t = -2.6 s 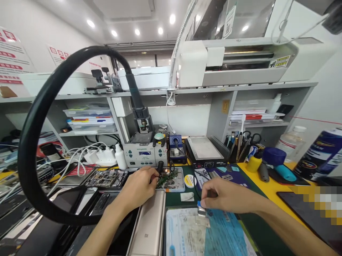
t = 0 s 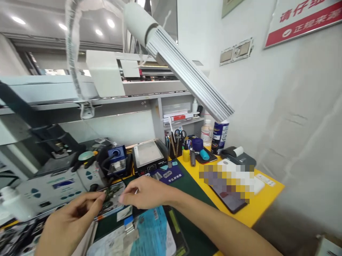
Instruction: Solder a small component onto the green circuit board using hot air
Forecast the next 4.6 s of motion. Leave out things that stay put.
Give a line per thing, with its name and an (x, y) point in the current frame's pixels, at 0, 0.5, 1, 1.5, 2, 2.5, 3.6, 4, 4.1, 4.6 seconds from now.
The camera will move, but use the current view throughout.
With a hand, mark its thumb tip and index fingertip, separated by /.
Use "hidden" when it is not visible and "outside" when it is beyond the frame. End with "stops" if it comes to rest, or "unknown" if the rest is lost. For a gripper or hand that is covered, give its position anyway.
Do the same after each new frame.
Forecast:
small metal piece with blue tab: (130, 230) (130, 230) (130, 230) (130, 230) (130, 230) (130, 230) (114, 199) (112, 201) (112, 202) (116, 206)
small green circuit board: (110, 195) (110, 197) (111, 200) (101, 210) (100, 211) (101, 213) (96, 215) (98, 216) (99, 216) (92, 211)
right hand: (117, 211)/(123, 207) (108, 218)/(119, 209) (113, 204)/(118, 209) (103, 210)/(109, 218) (108, 208)/(106, 207) (104, 207)/(104, 217) (115, 187)/(127, 187) (115, 190)/(129, 186) (115, 189)/(127, 187) (117, 200)/(118, 198)

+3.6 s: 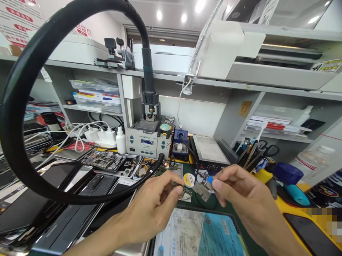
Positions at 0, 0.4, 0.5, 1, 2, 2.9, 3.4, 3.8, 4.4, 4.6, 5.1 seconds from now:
small metal piece with blue tab: (205, 188) (200, 189) (199, 189) (201, 195) hidden hidden hidden (213, 225) (213, 232) (212, 223) (211, 222)
small green circuit board: (185, 192) (185, 194) (185, 193) (177, 183) (167, 197) hidden hidden hidden (163, 196) (166, 199) (170, 213)
left hand: (182, 190)/(184, 190) (186, 191)/(187, 192) (186, 191)/(187, 192) (179, 182)/(180, 178) (169, 192)/(170, 195) unknown
right hand: (214, 179)/(220, 184) (210, 180)/(219, 184) (209, 180)/(218, 184) (205, 191)/(204, 189) unknown

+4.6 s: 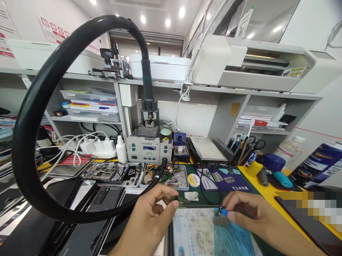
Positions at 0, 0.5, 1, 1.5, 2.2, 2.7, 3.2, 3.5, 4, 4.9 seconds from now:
small green circuit board: (182, 201) (190, 213) (181, 202) (182, 198) (184, 200) (178, 192) (170, 187) hidden hidden hidden
left hand: (180, 199)/(179, 199) (169, 219)/(186, 224) (179, 203)/(177, 199) (180, 194)/(179, 195) (182, 199)/(181, 197) (178, 190)/(182, 204) (167, 185)/(166, 191) (156, 178)/(157, 181) (161, 182)/(167, 179) (160, 184)/(164, 183)
right hand: (226, 208)/(230, 218) (224, 214)/(217, 212) (225, 220)/(218, 215) (224, 218)/(217, 213) (223, 217)/(214, 209) (225, 218)/(216, 211) (223, 218)/(215, 211) (226, 222)/(218, 216) (228, 222)/(221, 220) (224, 217)/(214, 210)

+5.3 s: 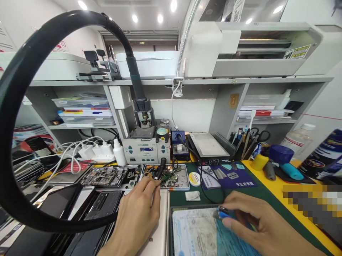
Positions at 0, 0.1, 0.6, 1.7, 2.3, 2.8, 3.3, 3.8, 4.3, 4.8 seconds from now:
small metal piece with blue tab: (222, 213) (223, 212) (226, 213) (225, 219) (227, 216) (226, 210) (228, 208) (233, 219) (232, 218) (234, 220)
right hand: (223, 217)/(219, 216) (225, 217)/(218, 214) (230, 216)/(225, 217) (226, 224)/(231, 236) (230, 216)/(235, 233) (229, 209)/(235, 224) (231, 202)/(240, 221) (232, 201)/(243, 222) (227, 200)/(241, 221) (228, 199)/(245, 219)

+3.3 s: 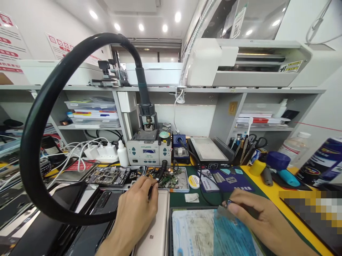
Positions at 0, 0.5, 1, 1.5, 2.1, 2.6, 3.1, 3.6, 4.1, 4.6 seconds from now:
small metal piece with blue tab: (224, 208) (228, 218) (228, 217) (230, 219) (230, 220) (225, 214) (230, 211) (231, 201) (240, 216) (241, 228)
left hand: (154, 185)/(156, 185) (155, 185)/(156, 186) (155, 186)/(156, 187) (156, 186)/(157, 187) (155, 185)/(157, 188) (155, 186)/(157, 188) (156, 187)/(157, 190) (163, 192)/(164, 189) (212, 225)/(217, 208) (227, 234)/(232, 230)
right hand: (227, 202)/(235, 221) (228, 201)/(238, 221) (223, 200)/(236, 220) (224, 200)/(240, 219) (224, 201)/(240, 220) (222, 198)/(236, 216) (226, 192)/(242, 211) (233, 186)/(247, 206) (235, 196)/(249, 216) (243, 204)/(250, 231)

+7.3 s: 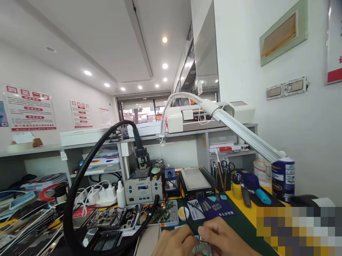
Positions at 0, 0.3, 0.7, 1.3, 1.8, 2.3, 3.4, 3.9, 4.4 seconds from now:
small metal piece with blue tab: (203, 247) (203, 248) (202, 227) (200, 242) (201, 209) (193, 214) hidden hidden hidden
right hand: (196, 226)/(214, 246) (196, 229)/(204, 246) (201, 217)/(205, 225) (204, 239)/(200, 233) (199, 209)/(202, 207) (184, 207)/(184, 204) (157, 220)/(158, 217) (162, 222)/(162, 218) (164, 223)/(164, 218)

